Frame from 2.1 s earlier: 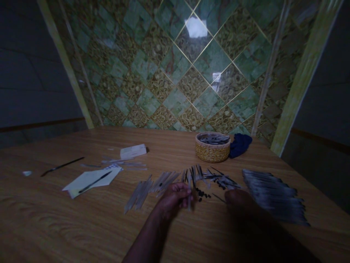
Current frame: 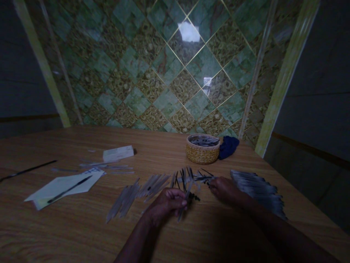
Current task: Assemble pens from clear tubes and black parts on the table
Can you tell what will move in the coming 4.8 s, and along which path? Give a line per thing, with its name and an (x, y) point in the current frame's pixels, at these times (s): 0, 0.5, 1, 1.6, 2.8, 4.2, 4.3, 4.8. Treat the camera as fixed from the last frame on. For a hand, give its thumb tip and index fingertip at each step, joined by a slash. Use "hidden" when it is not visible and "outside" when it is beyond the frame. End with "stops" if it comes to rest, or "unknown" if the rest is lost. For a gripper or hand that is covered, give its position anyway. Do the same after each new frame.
clear pen barrel: (184, 205) (184, 203) (190, 206) (189, 207) (188, 209) stops
left hand: (188, 203)/(186, 203) (187, 204)/(186, 205) (192, 211)/(190, 212) (193, 211)/(191, 213) (192, 213)/(189, 216) (189, 219)/(184, 219) stops
right hand: (213, 188)/(213, 193) (200, 199)/(198, 201) (202, 187)/(199, 187) (201, 187)/(199, 186) (203, 196)/(201, 195) (199, 199)/(202, 204) (198, 196)/(204, 206) (199, 196)/(202, 203)

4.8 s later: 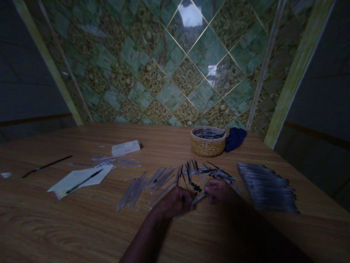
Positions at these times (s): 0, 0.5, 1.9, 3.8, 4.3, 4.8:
clear pen barrel: (193, 202) (193, 203) (188, 184) (191, 186) (196, 191) (197, 193)
left hand: (194, 209)/(188, 210) (195, 210)/(188, 211) (192, 188)/(188, 190) (197, 188)/(191, 191) (203, 196)/(195, 199) (204, 200)/(204, 200)
right hand: (203, 189)/(207, 195) (203, 187)/(209, 198) (216, 171)/(218, 179) (195, 204)/(198, 204) unknown

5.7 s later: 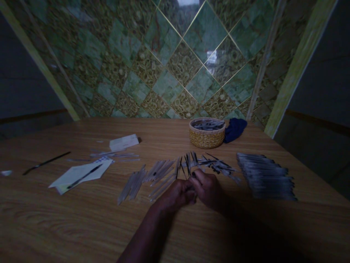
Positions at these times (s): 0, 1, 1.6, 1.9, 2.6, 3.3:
clear pen barrel: (193, 188) (194, 180) (217, 173) (253, 155) hidden hidden
left hand: (196, 196)/(196, 201) (191, 195)/(187, 196) (191, 184)/(187, 193) (176, 171)/(176, 177) (126, 172)/(127, 172) (136, 178)/(130, 180)
right hand: (193, 178)/(194, 185) (203, 164)/(202, 161) (222, 175)/(218, 176) (260, 157)/(256, 159) (234, 168)/(230, 171) (212, 168)/(216, 163)

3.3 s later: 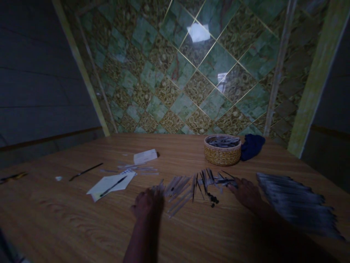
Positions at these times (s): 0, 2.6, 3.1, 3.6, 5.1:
bunch of clear tubes: (156, 190) (206, 194) (209, 196) stops
clear pen barrel: hidden hidden (210, 192) (209, 194) (208, 202)
left hand: (158, 189)/(153, 192) (206, 227)/(210, 230) (214, 208)/(215, 212) (214, 201)/(210, 203) (216, 208)/(217, 211)
right hand: (231, 186)/(235, 180) (243, 195)/(237, 198) (239, 199)/(235, 201) (233, 193)/(229, 196) (213, 201)/(209, 197)

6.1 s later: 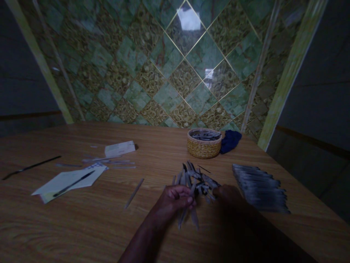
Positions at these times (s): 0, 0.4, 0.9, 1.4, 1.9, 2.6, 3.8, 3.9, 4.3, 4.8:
clear pen barrel: (188, 203) (189, 206) (192, 209) (191, 210) (191, 210) (193, 209) (191, 208) (191, 209) (192, 208) (194, 205)
left hand: (195, 200)/(195, 199) (197, 204)/(196, 204) (201, 208)/(201, 211) (201, 210)/(202, 212) (199, 208)/(199, 213) (198, 211)/(196, 218) (198, 210)/(196, 216) (198, 210)/(196, 216) (198, 210)/(196, 215) (199, 209)/(192, 213)
right hand: (220, 198)/(217, 199) (217, 194)/(213, 196) (208, 198)/(206, 194) (207, 200)/(204, 200) (206, 201)/(202, 200) (203, 198)/(210, 209) (203, 200)/(206, 204) (203, 199)/(208, 205) stops

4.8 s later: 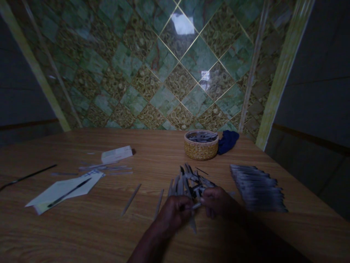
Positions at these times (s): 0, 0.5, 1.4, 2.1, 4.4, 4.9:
clear pen barrel: (191, 209) (193, 204) (202, 189) (213, 187) (210, 193) (206, 202)
left hand: (195, 213)/(189, 218) (192, 206)/(193, 213) (198, 202)/(194, 209) (177, 201)/(178, 206) unknown
right hand: (199, 200)/(205, 207) (199, 193)/(203, 202) (200, 187)/(201, 192) (213, 180)/(215, 185) (210, 188)/(212, 190) (205, 201)/(209, 202)

